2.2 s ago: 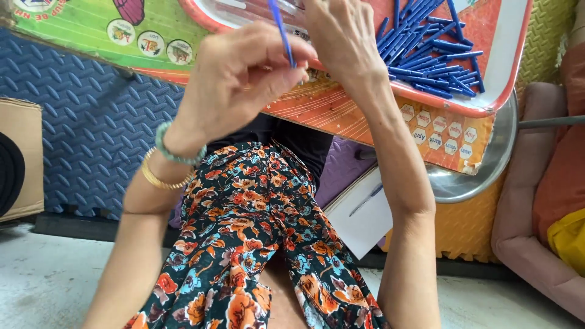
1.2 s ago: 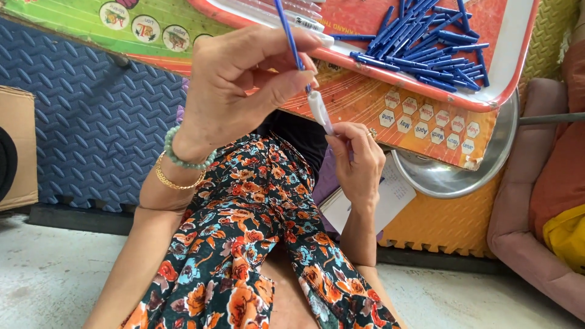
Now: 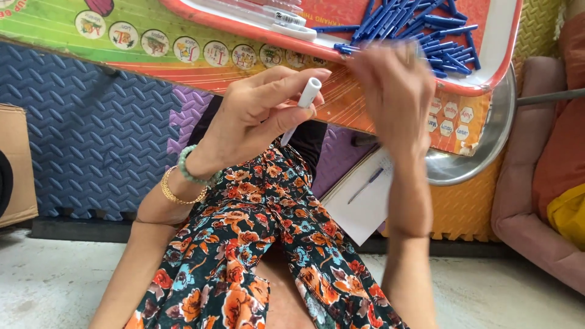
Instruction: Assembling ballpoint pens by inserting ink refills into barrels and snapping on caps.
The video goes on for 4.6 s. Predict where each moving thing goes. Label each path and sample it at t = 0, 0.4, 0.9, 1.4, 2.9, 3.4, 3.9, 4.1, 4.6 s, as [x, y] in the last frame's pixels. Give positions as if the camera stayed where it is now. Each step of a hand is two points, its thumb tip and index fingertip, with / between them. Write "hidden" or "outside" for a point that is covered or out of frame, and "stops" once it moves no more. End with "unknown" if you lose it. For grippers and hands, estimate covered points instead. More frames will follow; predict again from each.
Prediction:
clear pen barrel with white clip: [298, 113] [300, 98] [300, 101] [301, 105] [316, 105] [313, 103] [311, 102] [313, 104] [309, 107]
blue pen plunger: hidden [342, 38] [358, 2] [377, 48] [390, 65] [377, 66] [375, 66] [375, 71] [373, 77]
left hand: [307, 110]/[322, 74] [303, 101]/[321, 71] [306, 105]/[325, 76] [309, 110]/[327, 81] [317, 108]/[346, 77] [313, 103]/[345, 72] [312, 102]/[343, 73] stops
right hand: [352, 59]/[356, 62] [355, 34]/[353, 29] [357, 18]/outside [362, 60]/[378, 24] [396, 64]/[425, 33] [389, 60]/[403, 34] [385, 54]/[392, 43] [382, 58]/[397, 55] [399, 63]/[379, 57]

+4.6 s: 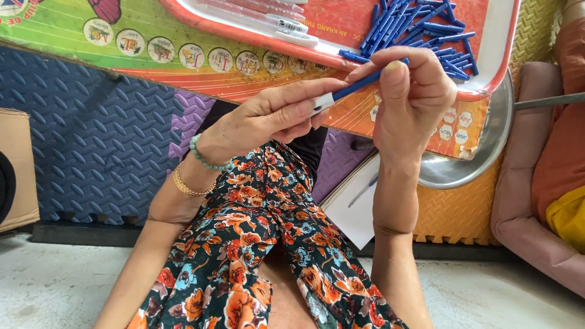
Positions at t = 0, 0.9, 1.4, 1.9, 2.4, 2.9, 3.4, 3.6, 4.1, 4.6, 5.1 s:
blue pen plunger: [369, 80] [383, 109] [376, 103] [370, 104] [375, 101] [377, 108] [380, 110] [396, 107] [378, 104] [383, 105] [381, 112]
left hand: [310, 107]/[342, 79] [310, 109]/[343, 86] [318, 117]/[348, 97] [319, 119]/[348, 98] [329, 127]/[342, 100] [328, 130]/[343, 100] [328, 129]/[339, 102] [324, 122]/[337, 99] [330, 126]/[341, 95] [331, 122]/[335, 101] [332, 128]/[332, 104]
right hand: [394, 66]/[375, 60] [381, 118]/[385, 99] [395, 108]/[379, 92] [380, 101]/[377, 91] [387, 99]/[380, 89] [391, 108]/[387, 93] [399, 108]/[395, 96] [423, 110]/[421, 96] [395, 104]/[387, 88] [400, 106]/[401, 92] [392, 116]/[410, 108]

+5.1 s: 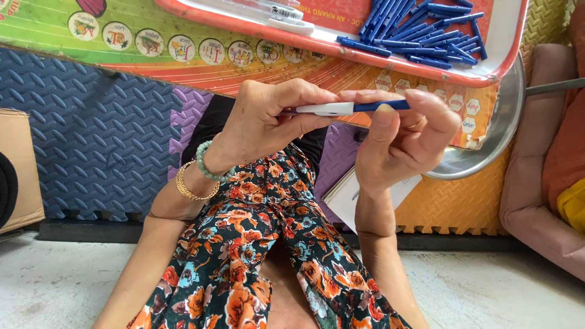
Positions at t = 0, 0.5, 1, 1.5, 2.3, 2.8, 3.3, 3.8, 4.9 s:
clear pen barrel with white clip: [304, 110] [309, 107] [304, 105] [301, 107] [312, 119] [311, 118] [313, 116] [313, 104] [321, 107]
blue pen plunger: [379, 106] [390, 105] [404, 102] [392, 104] [385, 122] [374, 118] [378, 117] [362, 100] [355, 95]
left hand: [330, 124]/[330, 99] [336, 121]/[340, 96] [331, 117]/[340, 90] [327, 120]/[342, 91] [332, 135]/[353, 105] [332, 136]/[348, 105] [334, 131]/[354, 102] [334, 122]/[351, 82] [320, 108]/[342, 111]
right hand: [390, 110]/[409, 102] [412, 111]/[431, 97] [435, 108]/[455, 94] [423, 110]/[441, 95] [407, 128]/[422, 116] [390, 134]/[400, 109] [401, 126]/[411, 116] [374, 122]/[368, 90] [363, 92]/[356, 90]

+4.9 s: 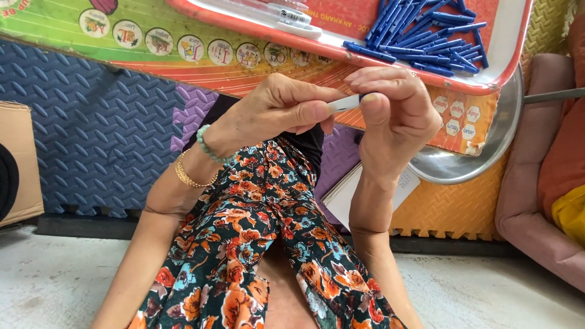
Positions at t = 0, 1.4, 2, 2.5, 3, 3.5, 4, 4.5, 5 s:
clear pen barrel with white clip: [327, 108] [332, 120] [331, 118] [331, 115] [336, 108] [324, 120] [320, 113] stops
blue pen plunger: [363, 97] [377, 120] [380, 112] [382, 105] [376, 95] [425, 101] [393, 96] [383, 98] [382, 99]
left hand: [327, 109]/[348, 112] [339, 132]/[354, 106] [337, 125]/[355, 107] [332, 116]/[355, 99] [332, 110]/[360, 98] [323, 119]/[349, 113] [317, 112]/[344, 106] [319, 113]/[346, 104] [320, 111]/[347, 100]
right hand: [371, 94]/[364, 92] [382, 121]/[376, 112] [374, 119]/[362, 104] [403, 103]/[388, 90] [383, 112]/[380, 97] [480, 101]/[466, 90] [436, 96]/[417, 85] [417, 91]/[404, 84] [424, 89]/[409, 87]

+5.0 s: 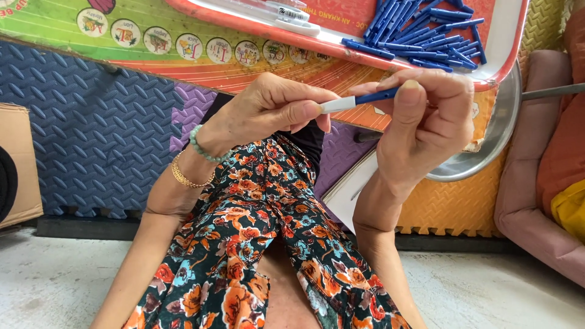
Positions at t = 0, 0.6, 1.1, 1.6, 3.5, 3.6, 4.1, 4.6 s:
clear pen barrel with white clip: [318, 109] [327, 109] [346, 129] outside hidden hidden hidden hidden
blue pen plunger: [377, 96] [383, 113] [388, 125] outside hidden hidden hidden hidden
thin blue ink refill: hidden hidden hidden hidden [403, 86] [378, 98] [349, 99] [346, 100]
small metal spring: hidden hidden hidden hidden hidden hidden [338, 55] [342, 89]
left hand: [315, 109]/[342, 98] [323, 111]/[350, 97] [340, 129]/[355, 130] [302, 125]/[306, 92] [360, 25]/[354, 19] [349, 47]/[363, 27] [336, 76]/[351, 58] [342, 104]/[353, 91]
right hand: [418, 85]/[403, 83] [377, 116]/[372, 97] [357, 138]/[351, 108] outside [402, 89]/[404, 85] [377, 101]/[381, 97] [347, 105]/[354, 99] [345, 111]/[355, 92]

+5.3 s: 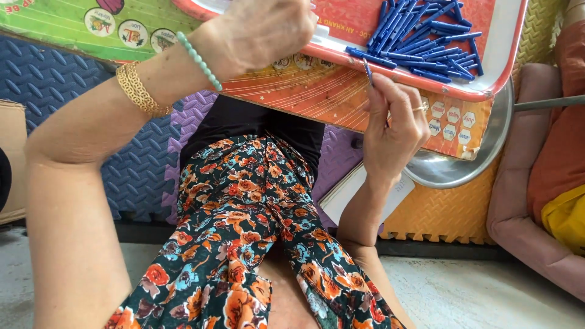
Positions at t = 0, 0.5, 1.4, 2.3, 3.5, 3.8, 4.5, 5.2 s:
thin blue ink refill: [370, 78] [364, 65] [362, 152] hidden hidden hidden hidden hidden
small metal spring: [367, 67] [356, 59] hidden hidden hidden hidden hidden hidden
clear pen barrel with white clip: [297, 25] [318, 43] [314, 140] [285, 92] [295, 104] [298, 107] [299, 107] [305, 110]
left hand: [273, 11]/[276, 28] [317, 37]/[313, 40] [314, 146]/[326, 133] [288, 99]/[303, 75] [298, 110]/[321, 90] [302, 113]/[323, 94] [301, 113]/[321, 93] [306, 117]/[323, 96]
right hand: [378, 85]/[376, 75] [375, 74]/[375, 67] [327, 154]/[329, 171] unknown

